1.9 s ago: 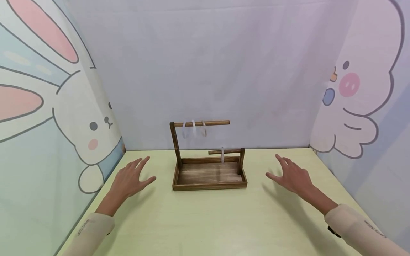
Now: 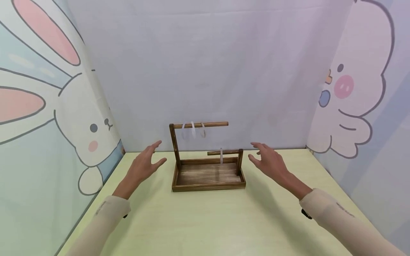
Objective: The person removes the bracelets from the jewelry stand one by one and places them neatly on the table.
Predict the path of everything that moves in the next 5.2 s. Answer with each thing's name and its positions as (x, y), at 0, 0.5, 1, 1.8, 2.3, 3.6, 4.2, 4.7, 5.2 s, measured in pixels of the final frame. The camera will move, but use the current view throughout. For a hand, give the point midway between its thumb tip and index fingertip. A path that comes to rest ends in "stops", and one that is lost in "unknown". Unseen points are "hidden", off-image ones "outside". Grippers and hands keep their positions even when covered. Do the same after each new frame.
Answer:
left hand: (161, 152) (164, 146) (167, 139) (171, 131) stops
right hand: (252, 150) (238, 147) (225, 145) (211, 140) (205, 137) (203, 134) (204, 133) (206, 132) (214, 132)

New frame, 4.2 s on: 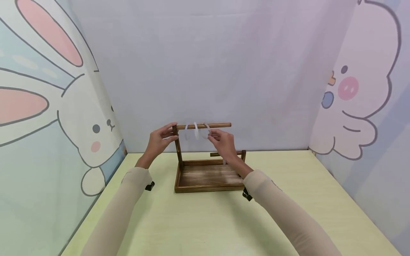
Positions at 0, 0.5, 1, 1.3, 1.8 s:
translucent beige bangle: (207, 131) (208, 131) (213, 131) (219, 130) (225, 130)
right hand: (208, 134) (210, 133) (218, 133) (224, 133) (231, 132)

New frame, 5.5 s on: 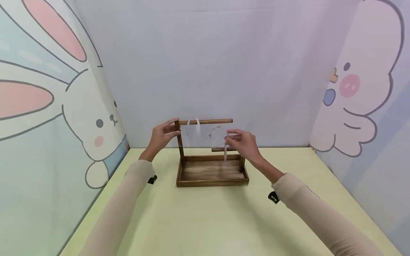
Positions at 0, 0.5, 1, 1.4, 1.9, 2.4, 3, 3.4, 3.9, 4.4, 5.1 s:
translucent beige bangle: (218, 135) (208, 143) (198, 155) (193, 168) (186, 181) (182, 191) (181, 193) stops
right hand: (227, 136) (217, 143) (206, 155) (199, 167) (192, 180) (188, 190) (187, 192) (188, 192) stops

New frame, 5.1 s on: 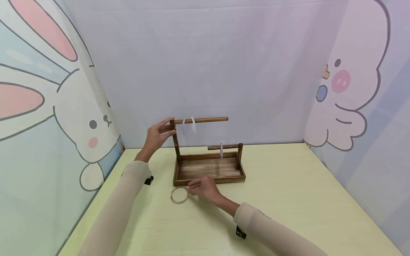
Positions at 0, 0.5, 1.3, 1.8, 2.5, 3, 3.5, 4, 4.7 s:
right hand: (188, 191) (188, 182) (192, 163) (195, 153) (194, 141) (194, 133) (192, 129) (191, 128) (195, 128)

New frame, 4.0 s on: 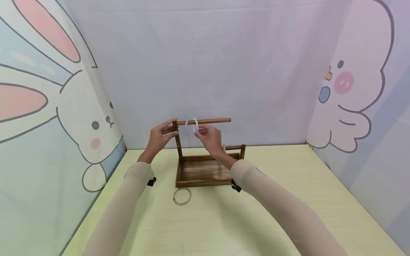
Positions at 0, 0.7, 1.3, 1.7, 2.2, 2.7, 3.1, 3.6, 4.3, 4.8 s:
white bangle: (195, 126) (196, 126) (200, 127) (204, 126) (208, 126) (214, 126) (218, 126) (223, 126) (229, 126) (233, 127)
right hand: (194, 129) (198, 129) (202, 129) (207, 128) (212, 128) (217, 128) (222, 128) (226, 128) (234, 128) (238, 130)

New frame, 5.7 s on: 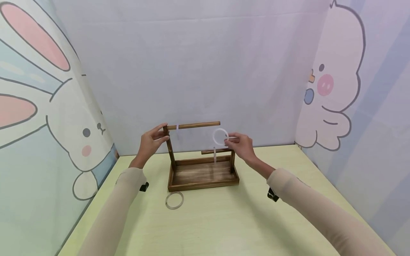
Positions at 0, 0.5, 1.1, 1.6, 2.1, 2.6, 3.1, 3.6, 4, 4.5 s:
white bangle: (220, 137) (216, 140) (207, 148) (202, 154) (199, 163) (197, 175) (195, 186) (195, 191) stops
right hand: (226, 140) (222, 143) (213, 151) (208, 157) (204, 166) (202, 176) (201, 186) (200, 191) stops

